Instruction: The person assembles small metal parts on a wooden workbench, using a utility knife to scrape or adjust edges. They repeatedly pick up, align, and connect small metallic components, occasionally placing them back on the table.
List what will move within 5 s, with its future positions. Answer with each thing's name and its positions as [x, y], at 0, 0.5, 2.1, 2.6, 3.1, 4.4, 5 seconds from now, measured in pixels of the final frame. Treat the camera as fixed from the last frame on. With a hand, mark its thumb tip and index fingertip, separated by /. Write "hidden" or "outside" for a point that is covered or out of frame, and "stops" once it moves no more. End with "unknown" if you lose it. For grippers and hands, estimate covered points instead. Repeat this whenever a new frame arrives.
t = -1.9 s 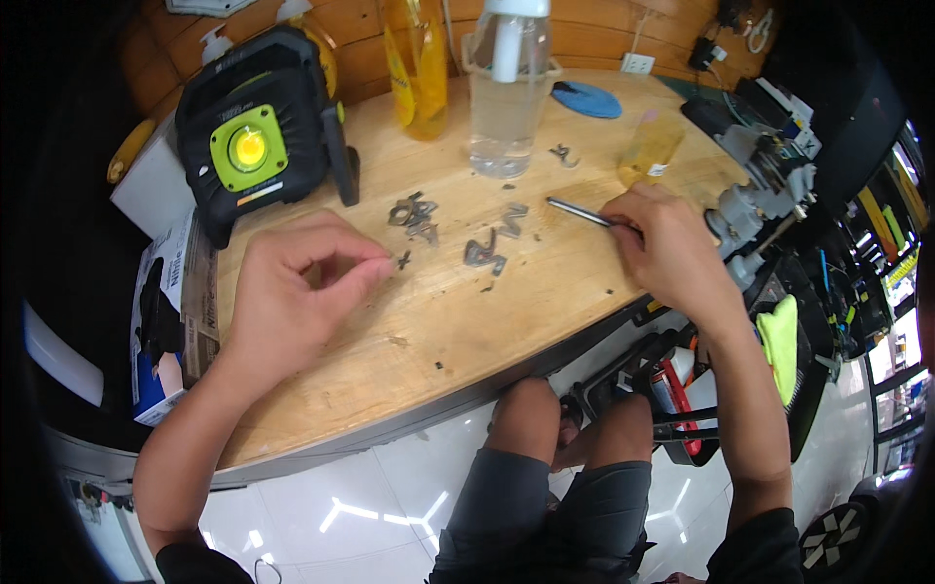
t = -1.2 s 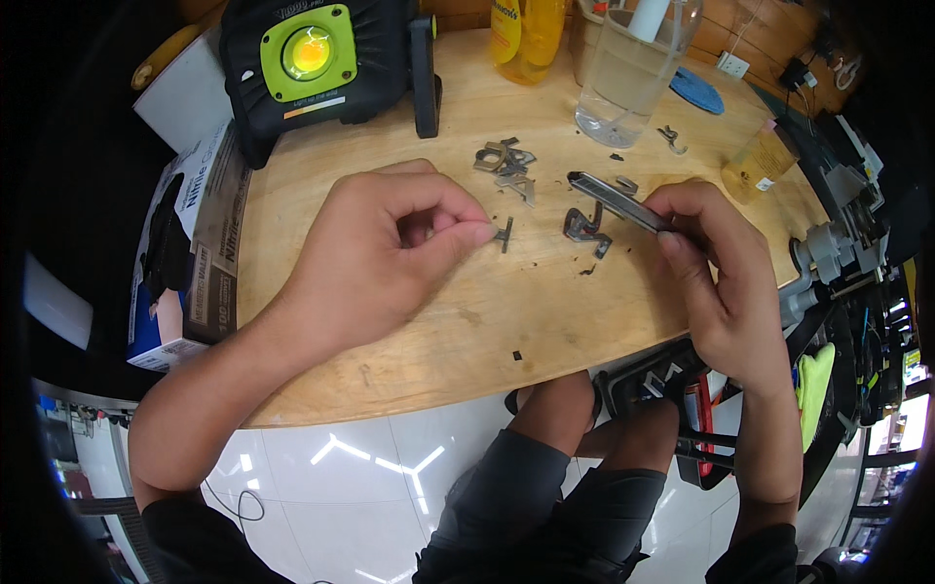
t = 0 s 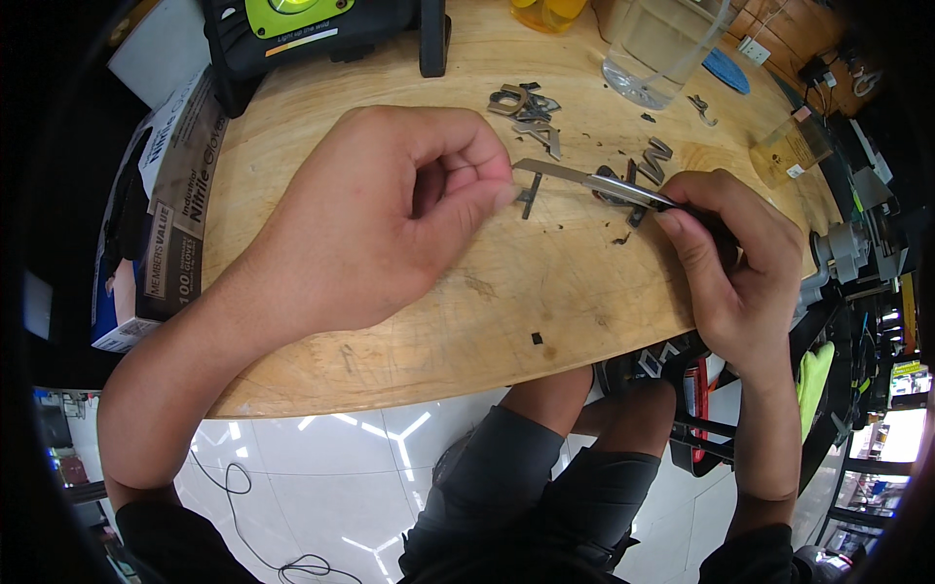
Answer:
slim utility knife: [625, 191] [620, 191] [627, 195] [633, 196] [632, 195] [635, 207] [641, 208]
right hand: [671, 217]/[674, 200] [664, 217]/[670, 199] [670, 215]/[676, 202] [672, 218]/[682, 205] [672, 218]/[677, 202] [674, 228]/[680, 213] [679, 233]/[688, 221]

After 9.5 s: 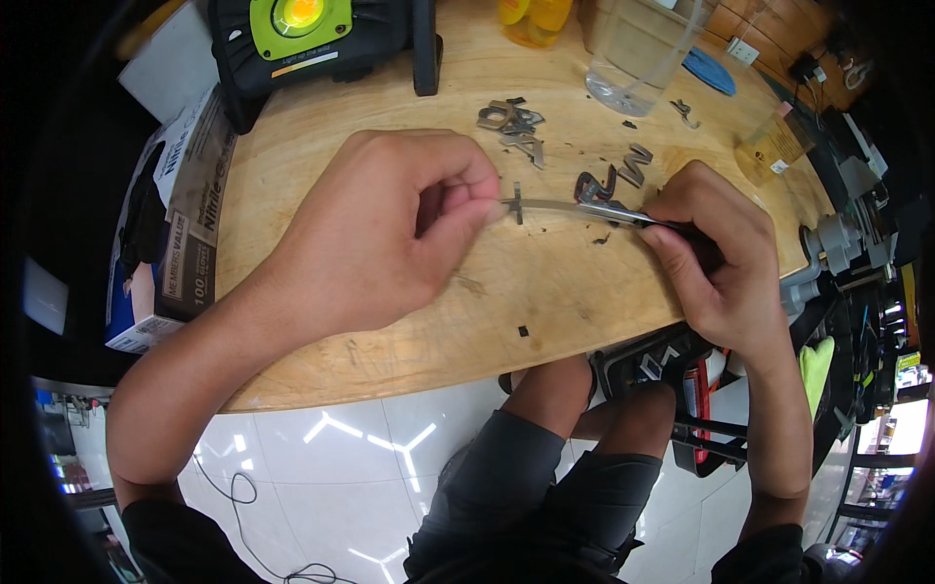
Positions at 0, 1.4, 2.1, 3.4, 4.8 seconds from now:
slim utility knife: [614, 215] [624, 220] [625, 221] [623, 236] [630, 228]
right hand: [656, 231]/[664, 222] [661, 237]/[669, 228] [660, 235]/[671, 228] [656, 256]/[662, 237] [663, 242]/[668, 230]

